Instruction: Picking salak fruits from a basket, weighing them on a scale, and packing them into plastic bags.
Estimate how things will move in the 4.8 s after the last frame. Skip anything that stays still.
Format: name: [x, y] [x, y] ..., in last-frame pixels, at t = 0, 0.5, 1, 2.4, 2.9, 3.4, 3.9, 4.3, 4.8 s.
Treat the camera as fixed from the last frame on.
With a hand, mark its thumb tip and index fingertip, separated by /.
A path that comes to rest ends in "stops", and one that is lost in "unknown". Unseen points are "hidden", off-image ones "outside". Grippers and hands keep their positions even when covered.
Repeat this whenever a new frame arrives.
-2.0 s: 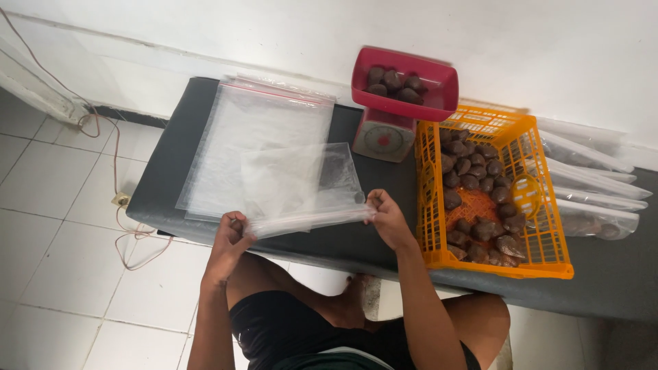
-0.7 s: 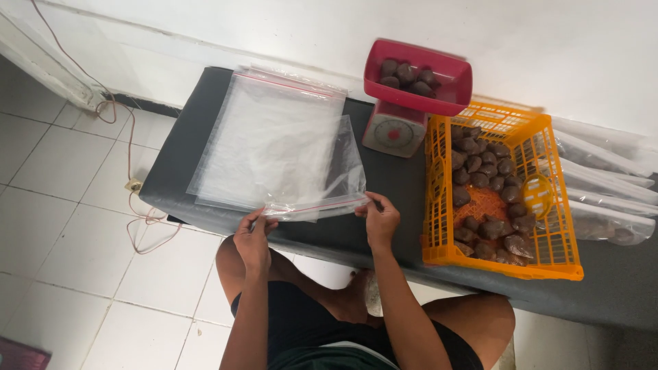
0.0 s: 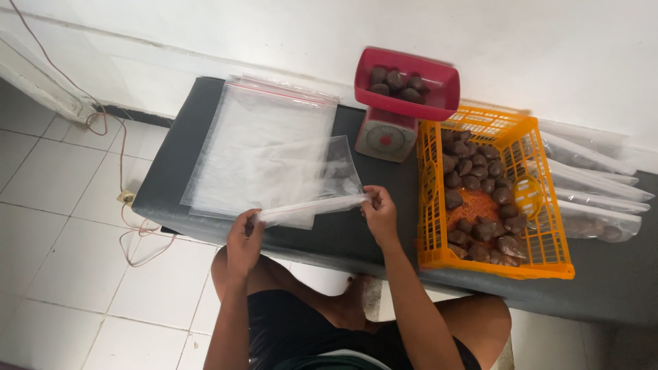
left hand: [260, 224]/[259, 211] [253, 219]/[249, 212] [260, 221]/[262, 218] [253, 229]/[247, 220] [261, 231]/[265, 236] [253, 233]/[251, 220] [260, 220]/[261, 214] [248, 223]/[245, 208] [262, 235]/[259, 229]
right hand: [365, 205]/[365, 190] [368, 203]/[366, 198] [364, 203]/[366, 193] [360, 214]/[360, 207] [379, 210]/[377, 202] [374, 219]/[376, 195] [377, 222]/[385, 190] [392, 210]/[385, 195] [374, 216]/[374, 211]

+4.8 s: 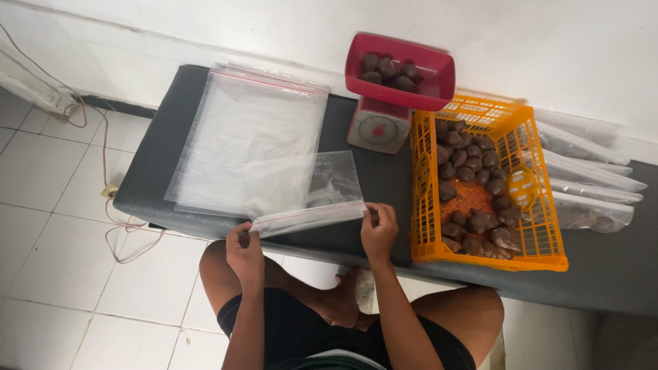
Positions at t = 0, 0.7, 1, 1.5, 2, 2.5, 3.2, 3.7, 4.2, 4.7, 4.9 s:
left hand: [252, 232]/[248, 226] [254, 242]/[259, 233] [260, 227]/[252, 210] [253, 226]/[252, 209] [255, 221]/[255, 214] [256, 232]/[258, 225] [279, 256]/[273, 225] [255, 227]/[254, 214] [255, 229]/[247, 217] [254, 223]/[248, 215] [259, 217]/[252, 212]
right hand: [367, 211]/[367, 205] [380, 218]/[380, 200] [371, 211]/[370, 198] [376, 204]/[373, 196] [370, 204]/[370, 194] [377, 207]/[374, 208] [377, 219]/[372, 201] [370, 227]/[365, 208] [382, 227]/[378, 214] [381, 213]/[384, 204] [387, 209]/[390, 203]

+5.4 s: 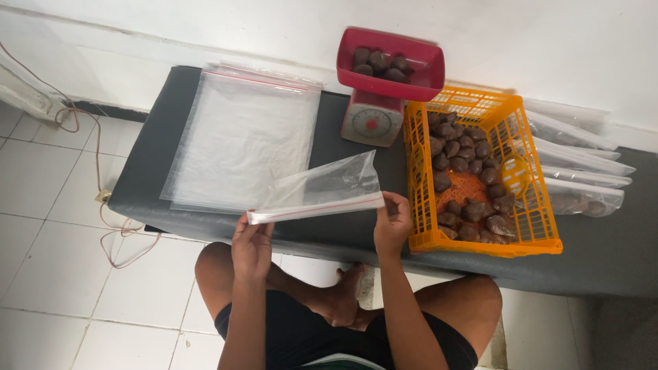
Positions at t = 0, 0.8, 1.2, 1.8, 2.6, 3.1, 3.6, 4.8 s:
left hand: [258, 219]/[251, 214] [267, 217]/[266, 225] [270, 227]/[261, 215] [281, 208]/[282, 199] [312, 214]/[320, 210] [307, 221]/[308, 207] [329, 219]/[320, 208] [316, 213]/[317, 218]
right hand: [381, 201]/[384, 196] [377, 203]/[372, 203] [387, 211]/[384, 200] [377, 201]/[373, 188] [375, 204]/[366, 197] [359, 222]/[347, 206] [352, 216]/[341, 200] [490, 192]/[493, 181]

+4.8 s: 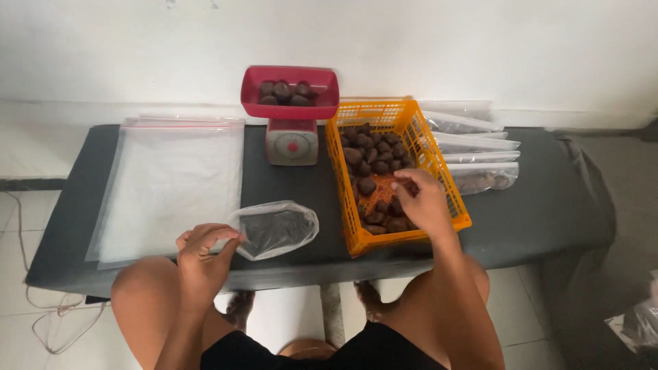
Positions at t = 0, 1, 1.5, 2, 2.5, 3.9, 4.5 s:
brown salak fruit: [366, 186] [364, 169] [263, 223] [280, 220] stops
left hand: [238, 237]/[238, 242] [246, 215]/[246, 214] [244, 222]/[245, 220] [248, 228]/[250, 224] [253, 226]/[256, 223] [246, 216]/[247, 216] [233, 226]/[226, 218]
right hand: [396, 185]/[396, 175] [364, 185]/[372, 167] [278, 239]/[272, 219] [385, 167]/[385, 158] [405, 207]/[394, 195] [295, 212]/[293, 196] [381, 198]/[387, 195]

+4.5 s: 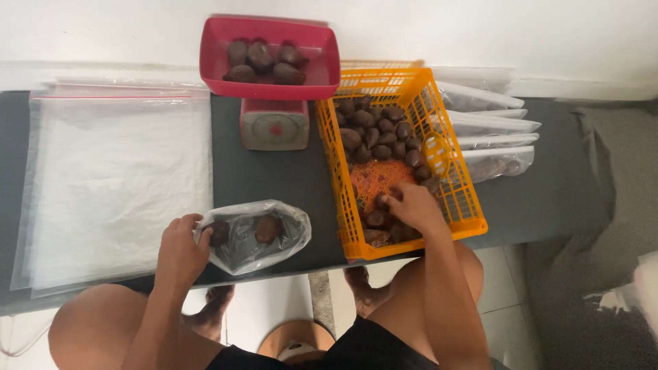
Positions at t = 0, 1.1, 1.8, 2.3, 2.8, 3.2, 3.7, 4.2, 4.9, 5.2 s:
brown salak fruit: [268, 228] [268, 228] [268, 228] [268, 228] hidden hidden hidden hidden [245, 202] [266, 220]
left hand: [208, 230]/[199, 219] [198, 203]/[200, 196] [197, 198]/[199, 192] [230, 217]/[231, 214] [249, 238]/[249, 233] [248, 245]/[251, 232] [254, 231]/[253, 215] [259, 232]/[264, 214] [241, 212]/[237, 195] [259, 234]/[254, 219]
right hand: [386, 196]/[392, 190] [316, 87]/[324, 79] [270, 73]/[285, 50] [268, 224]/[268, 205] [285, 236]/[274, 215] [359, 181]/[379, 159] [366, 150]/[374, 135] [292, 68]/[286, 45] [284, 221]/[285, 195] [290, 240]/[291, 210]

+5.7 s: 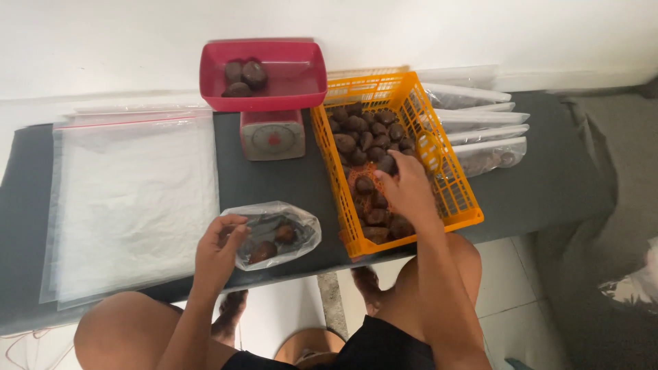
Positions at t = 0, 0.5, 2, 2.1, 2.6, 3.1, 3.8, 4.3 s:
left hand: [242, 227]/[243, 221] [200, 221]/[204, 213] [227, 223]/[232, 212] [230, 227]/[233, 215] [228, 225]/[232, 212] [204, 190]/[222, 190] [241, 90]/[239, 93] [227, 117]/[228, 98]
right hand: [376, 173]/[389, 152] [382, 176]/[382, 155] [272, 222]/[261, 203] [277, 234]/[266, 215] [300, 184]/[294, 181] [312, 171]/[307, 176] [307, 183]/[301, 181] [307, 183]/[303, 182]

